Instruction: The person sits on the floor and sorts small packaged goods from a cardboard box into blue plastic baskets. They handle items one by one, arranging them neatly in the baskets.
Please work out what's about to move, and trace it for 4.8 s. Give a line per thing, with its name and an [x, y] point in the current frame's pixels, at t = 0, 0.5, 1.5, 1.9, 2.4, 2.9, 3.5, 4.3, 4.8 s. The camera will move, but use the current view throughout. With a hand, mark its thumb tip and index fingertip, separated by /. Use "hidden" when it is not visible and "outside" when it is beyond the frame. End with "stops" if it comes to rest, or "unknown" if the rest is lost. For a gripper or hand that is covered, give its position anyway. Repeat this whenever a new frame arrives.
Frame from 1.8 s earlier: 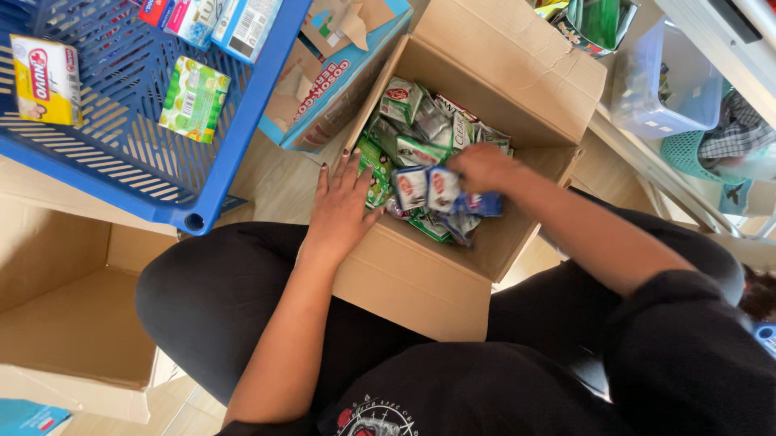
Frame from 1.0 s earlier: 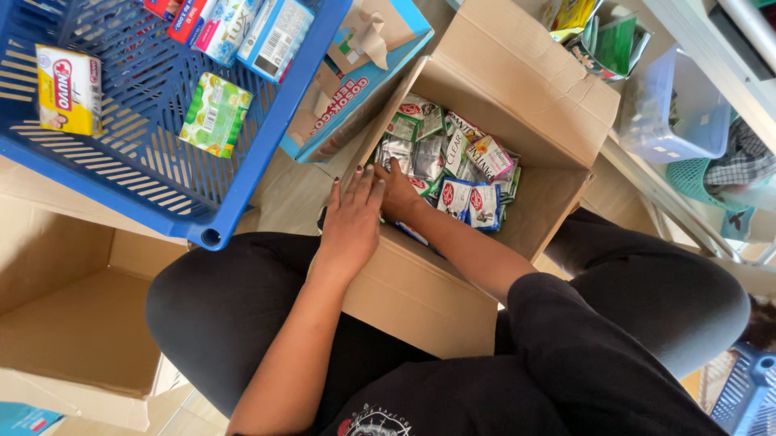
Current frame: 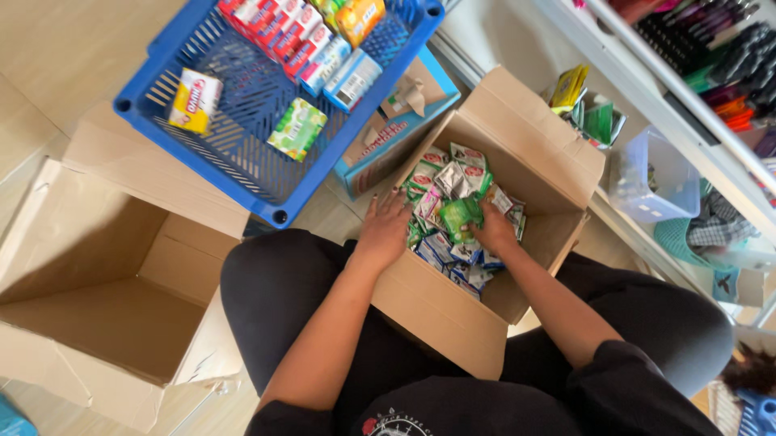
blue plastic basket: [758, 414] [758, 414] [758, 414] outside outside outside outside [287, 21] outside
bunch of green shampoo sachets: [461, 214] [445, 226] [455, 229] stops
left hand: [402, 229]/[409, 206] [405, 230]/[405, 203] outside [755, 390]/outside outside [690, 216]/[682, 181] [383, 139]/[337, 115] [282, 130]/[222, 106] [452, 177]/[429, 120]
right hand: [471, 227]/[479, 204] [455, 244]/[462, 210] outside/[765, 375] outside/[726, 383] [740, 392]/[738, 375] [658, 263]/[679, 251] [457, 157]/[442, 147] [515, 194]/[509, 175] [546, 178]/[554, 158]

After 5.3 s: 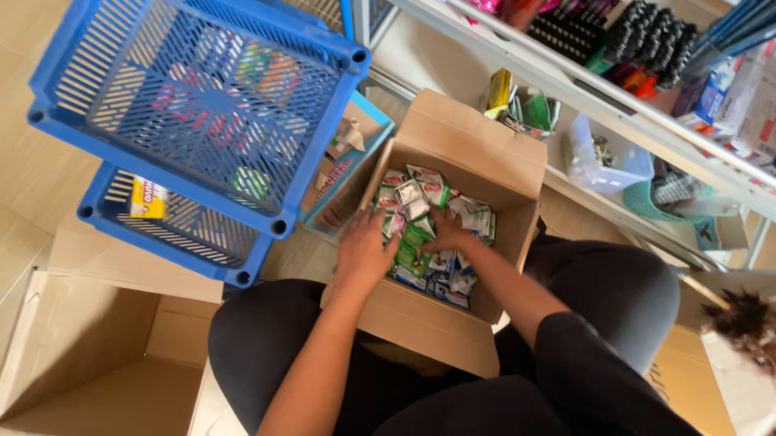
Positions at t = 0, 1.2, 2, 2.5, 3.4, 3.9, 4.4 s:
blue plastic basket: [200, 109] [186, 132] [169, 139] [169, 139] [181, 132] [170, 126] [170, 128]
bunch of green shampoo sachets: [413, 246] [52, 30] [203, 144] stops
bunch of white and green sachets: [412, 197] [412, 197] [412, 197] [414, 218] [343, 32] [222, 125] [245, 113]
left hand: [397, 236]/[381, 208] [265, 204]/[198, 198] [275, 203]/[205, 193] [318, 209]/[287, 177] [254, 209]/[193, 207] [254, 208]/[196, 200] [248, 208]/[179, 212]
right hand: [423, 255]/[431, 202] outside [412, 215]/[412, 180] [395, 239]/[386, 209] outside [350, 111]/[373, 68] [374, 130]/[373, 106]

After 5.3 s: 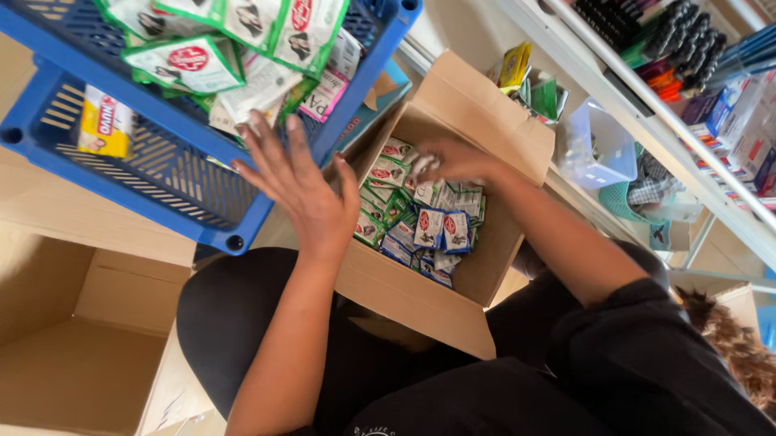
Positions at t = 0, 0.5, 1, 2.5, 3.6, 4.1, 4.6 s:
bunch of blue Lifebuoy and Clear sachets: [443, 228] [423, 214] [444, 189] outside [216, 62] stops
left hand: [332, 155]/[284, 118] [399, 183]/[407, 144] [420, 190]/[407, 145] [431, 212]/[429, 186] [314, 150]/[222, 128] [397, 203]/[387, 176] [385, 203]/[374, 177]
right hand: [417, 187]/[409, 162] [408, 225]/[423, 189] [463, 185]/[458, 170] outside [452, 161]/[447, 129] [419, 197]/[430, 169] [415, 195]/[416, 166]

